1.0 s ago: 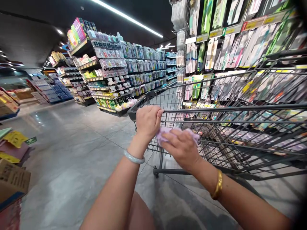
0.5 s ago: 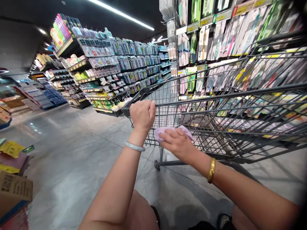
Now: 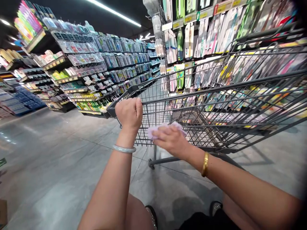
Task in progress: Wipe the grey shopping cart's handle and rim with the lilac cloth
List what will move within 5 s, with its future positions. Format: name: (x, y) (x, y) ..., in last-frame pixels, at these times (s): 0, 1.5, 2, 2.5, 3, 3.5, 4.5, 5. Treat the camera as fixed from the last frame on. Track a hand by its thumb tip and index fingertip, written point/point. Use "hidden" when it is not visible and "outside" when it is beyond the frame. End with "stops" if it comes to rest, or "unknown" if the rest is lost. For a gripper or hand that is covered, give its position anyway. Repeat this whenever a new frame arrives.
grey wire shopping cart: (201, 112) (206, 108) (200, 106) (187, 109) (178, 109) (175, 110) (170, 112) (176, 110)
lilac cloth: (166, 131) (195, 106) (198, 106) (201, 98) (198, 96) (191, 94) (202, 94) (250, 77)
left hand: (139, 99)/(137, 110) (179, 95)/(172, 94) (170, 95)/(163, 95) (154, 90)/(151, 96) (167, 89)/(163, 97) (167, 91)/(161, 100) (154, 92)/(149, 106) (172, 86)/(173, 82)
right hand: (158, 140)/(156, 139) (188, 116)/(185, 114) (192, 114)/(190, 112) (199, 106)/(195, 104) (203, 100)/(198, 95) (195, 96)/(187, 90) (210, 93)/(204, 87) (242, 86)/(238, 82)

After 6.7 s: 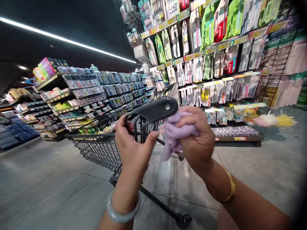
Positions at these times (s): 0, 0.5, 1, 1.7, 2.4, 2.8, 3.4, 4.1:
grey wire shopping cart: (125, 137) (116, 138) (112, 147) (102, 156) (77, 167) (77, 161) (72, 168) (75, 166)
lilac cloth: (176, 130) (161, 101) (131, 116) (104, 125) (85, 131) (127, 112) (88, 132) (121, 120)
left hand: (157, 132)/(127, 115) (137, 136)/(119, 121) (108, 147)/(70, 131) (76, 126)/(62, 148) outside (46, 133)/(46, 149) (58, 128)/(66, 121) (41, 136)/(48, 153)
right hand: (176, 128)/(173, 130) (169, 101)/(154, 99) (129, 106)/(123, 108) (110, 107)/(110, 111) (81, 117)/(84, 118) (126, 102)/(125, 104) (93, 115)/(93, 116) (118, 106)/(109, 106)

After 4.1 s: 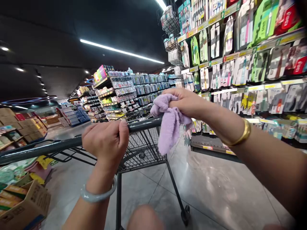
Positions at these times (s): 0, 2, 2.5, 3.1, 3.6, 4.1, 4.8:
grey wire shopping cart: (137, 146) hidden hidden (130, 138) (130, 139) (129, 140) (137, 142)
lilac cloth: (169, 119) (130, 148) (129, 149) (136, 152) (135, 150) (136, 154) (147, 154)
right hand: (168, 107)/(162, 107) (137, 145)/(133, 138) (134, 147)/(130, 141) (137, 147)/(136, 139) (137, 148)/(134, 143) (139, 156)/(134, 154) (148, 158)/(146, 157)

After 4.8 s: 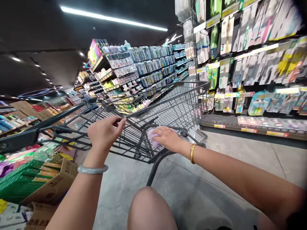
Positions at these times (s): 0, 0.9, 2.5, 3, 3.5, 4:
grey wire shopping cart: (141, 125) (183, 120) (228, 115) (234, 113) (228, 109) (229, 111)
lilac cloth: (154, 137) (166, 122) outside (305, 98) (303, 97) outside
left hand: (124, 120)/(119, 121) (150, 109)/(142, 116) (201, 97)/(185, 106) (216, 94)/(199, 104) (219, 94)/(201, 103) (217, 94)/(201, 103)
right hand: (156, 140)/(153, 139) (164, 127)/(160, 123) outside/(300, 91) (297, 91)/(276, 88) outside/(285, 89) outside

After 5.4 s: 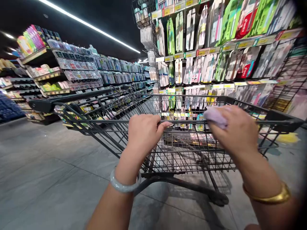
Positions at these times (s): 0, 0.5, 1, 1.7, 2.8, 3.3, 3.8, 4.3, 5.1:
grey wire shopping cart: (173, 137) (171, 138) (171, 139) (173, 138) (178, 140) (171, 142) (168, 141) (173, 141) (179, 141)
lilac cloth: (217, 117) (225, 117) (238, 116) (257, 123) (218, 123) (213, 118) (151, 128) (153, 159) (174, 164)
left hand: (171, 123)/(155, 130) (171, 123)/(155, 130) (171, 123)/(155, 130) (172, 123)/(156, 129) (175, 124)/(159, 130) (124, 121)/(120, 126) (122, 122)/(114, 131) (120, 123)/(119, 123) (152, 142)/(152, 137)
right hand: (208, 121)/(210, 113) (216, 121)/(221, 112) (232, 119)/(238, 110) (243, 120)/(255, 110) (205, 123)/(212, 114) (205, 120)/(209, 113) (153, 136)/(141, 129) (146, 170)/(146, 172) (165, 169)/(163, 170)

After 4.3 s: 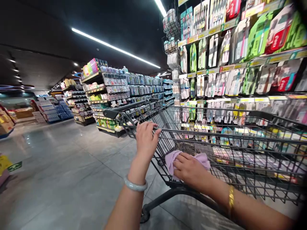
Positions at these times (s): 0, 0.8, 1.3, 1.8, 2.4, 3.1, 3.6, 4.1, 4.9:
grey wire shopping cart: (204, 147) (208, 149) (205, 146) (198, 144) (195, 141) (190, 138) stops
lilac cloth: (182, 162) (202, 170) (224, 164) (259, 151) (238, 158) (252, 157) (240, 160) (231, 162) (216, 157)
left hand: (160, 128)/(157, 128) (181, 147)/(182, 142) (188, 150)/(190, 147) (218, 164)/(206, 164) (209, 159)/(198, 159) (201, 153)/(191, 155) (201, 153)/(191, 155) (205, 157)/(199, 151) (196, 157)/(197, 154)
right hand: (176, 171)/(176, 172) (193, 173)/(191, 174) (212, 167)/(208, 162) (250, 152)/(253, 148) (239, 161)/(237, 158) (252, 159)/(247, 155) (241, 163)/(237, 160) (225, 164)/(221, 163) (210, 166)/(206, 163)

